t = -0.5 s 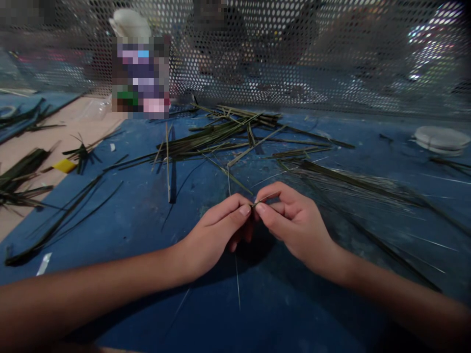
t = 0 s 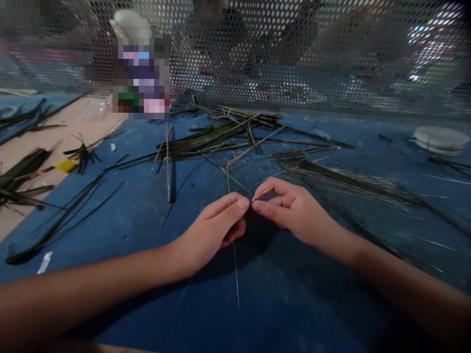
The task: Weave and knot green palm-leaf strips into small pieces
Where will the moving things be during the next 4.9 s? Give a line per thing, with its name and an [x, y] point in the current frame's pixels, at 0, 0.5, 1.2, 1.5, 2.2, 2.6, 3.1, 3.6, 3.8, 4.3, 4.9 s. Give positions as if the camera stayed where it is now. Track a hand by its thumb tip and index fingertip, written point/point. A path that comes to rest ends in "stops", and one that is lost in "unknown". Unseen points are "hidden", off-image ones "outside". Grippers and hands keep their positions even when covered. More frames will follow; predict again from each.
knotted green palm-leaf strip with thin rib: [250, 202] [252, 202] [249, 201] [247, 189] [258, 202] [257, 193] [259, 200] [259, 197] [258, 196] [252, 195] [247, 193]
left hand: [249, 198]/[246, 219] [253, 201]/[248, 209] [252, 199]/[245, 211] [241, 184]/[238, 195] [255, 214]/[253, 218] [252, 203]/[248, 208] [253, 205]/[244, 221] [255, 207]/[245, 218] [255, 203]/[244, 213] [252, 197]/[243, 207] [244, 182]/[236, 197]
right hand: [252, 207]/[256, 205] [255, 208]/[252, 204] [251, 207]/[246, 206] [260, 191]/[256, 196] [257, 205]/[264, 210] [258, 194]/[258, 207] [264, 194]/[253, 203] [262, 192]/[255, 202] [264, 192]/[257, 199] [256, 199]/[253, 199] [249, 211]/[254, 226]

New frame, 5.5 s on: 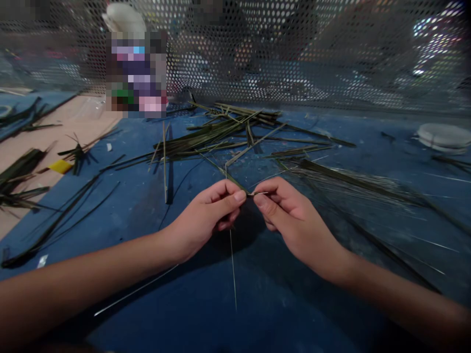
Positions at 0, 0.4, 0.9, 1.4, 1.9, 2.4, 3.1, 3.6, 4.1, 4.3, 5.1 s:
knotted green palm-leaf strip with thin rib: [249, 195] [252, 198] [250, 196] [249, 198] [251, 199] [251, 199] [253, 202] [251, 198] [249, 198] [249, 200] [254, 205]
left hand: [247, 193]/[240, 205] [252, 202]/[242, 212] [249, 200]/[242, 208] [248, 200]/[244, 208] [249, 200]/[245, 209] [249, 200]/[245, 209] [251, 203]/[246, 212] [251, 199]/[247, 208] [249, 199]/[244, 208] [249, 202]/[246, 210] [254, 203]/[251, 215]
right hand: [255, 198]/[252, 199] [255, 195]/[254, 206] [255, 196]/[257, 196] [252, 197]/[255, 201] [254, 201]/[252, 202] [254, 200]/[251, 203] [257, 200]/[254, 202] [256, 199]/[253, 198] [253, 196]/[253, 196] [252, 198]/[252, 197] [253, 208]/[262, 213]

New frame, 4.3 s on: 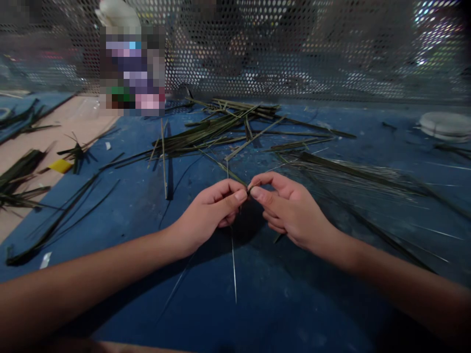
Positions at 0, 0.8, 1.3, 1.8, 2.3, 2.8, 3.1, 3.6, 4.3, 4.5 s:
knotted green palm-leaf strip with thin rib: [248, 191] [253, 197] [244, 179] [251, 194] [253, 197] [248, 187] [249, 194] [250, 199] [246, 193] [246, 188]
left hand: [249, 193]/[245, 201] [254, 195]/[251, 206] [240, 181]/[239, 189] [248, 207]/[251, 210] [246, 209]/[250, 213] [245, 191]/[242, 204] [246, 195]/[241, 210] [249, 197]/[245, 209] [245, 190]/[241, 204] [241, 187]/[240, 199]
right hand: [251, 189]/[252, 189] [253, 200]/[262, 205] [257, 179]/[258, 186] [252, 193]/[263, 204] [251, 195]/[260, 209] [254, 187]/[250, 191] [254, 189]/[252, 196] [252, 206]/[259, 218] [250, 217]/[249, 221] [254, 199]/[254, 206]

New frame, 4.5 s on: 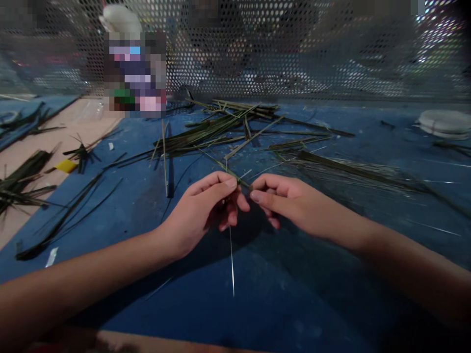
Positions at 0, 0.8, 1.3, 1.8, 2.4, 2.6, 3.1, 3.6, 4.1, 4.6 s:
knotted green palm-leaf strip with thin rib: [243, 184] [248, 193] [248, 178] [248, 182] [247, 187] [247, 185] [240, 185] [244, 187] [250, 197] [250, 203]
left hand: [238, 183]/[236, 194] [242, 207]/[240, 211] [241, 184]/[240, 193] [242, 185]/[238, 196] [246, 187]/[244, 200] [250, 189]/[241, 199] [237, 171]/[231, 184] [242, 183]/[240, 197] [246, 198]/[240, 211] [246, 208]/[239, 220]
right hand: [250, 195]/[251, 202] [248, 199]/[256, 206] [256, 180]/[251, 188] [255, 180]/[253, 195] [247, 189]/[263, 209] [244, 193]/[260, 214] [241, 209]/[271, 222] [250, 196]/[251, 200] [256, 201]/[252, 207] [252, 209]/[256, 216]

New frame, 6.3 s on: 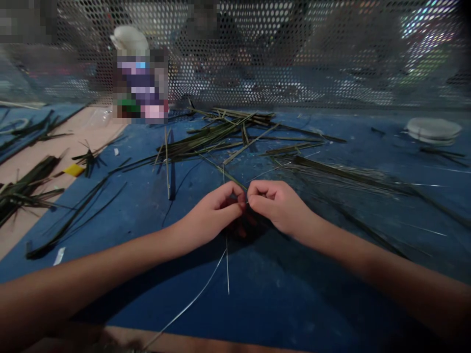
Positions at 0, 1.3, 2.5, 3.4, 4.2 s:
knotted green palm-leaf strip with thin rib: [246, 204] [236, 190] [249, 198] [249, 206] [243, 203]
left hand: [247, 206]/[243, 206] [237, 188]/[233, 195] [244, 216]/[251, 216] [249, 213]/[242, 218] [241, 211]/[236, 214]
right hand: [252, 202]/[259, 209] [249, 198]/[250, 202] [247, 203]/[252, 211] [253, 201]/[249, 208] [248, 198]/[248, 212]

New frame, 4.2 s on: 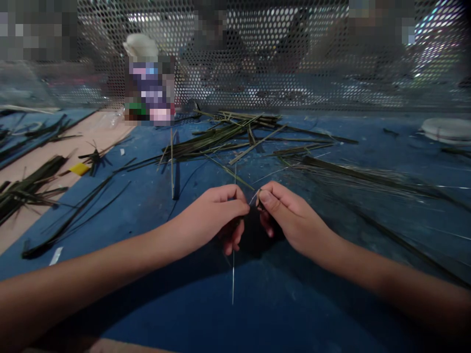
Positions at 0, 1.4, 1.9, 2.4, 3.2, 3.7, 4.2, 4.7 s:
knotted green palm-leaf strip with thin rib: [253, 199] [248, 184] [242, 178] [252, 189] [252, 194] [255, 190] [258, 205] [257, 204]
left hand: [251, 208]/[245, 211] [252, 184]/[253, 191] [245, 170]/[246, 176] [252, 186]/[251, 197] [255, 192]/[245, 206] [255, 194]/[251, 200] [261, 220]/[258, 224] [258, 221]/[257, 224]
right hand: [259, 194]/[259, 210] [243, 216]/[247, 230] [240, 229]/[250, 247] [259, 191]/[256, 199] [258, 200]/[257, 207] [262, 190]/[260, 196] [253, 209]/[258, 216] [256, 209]/[262, 213]

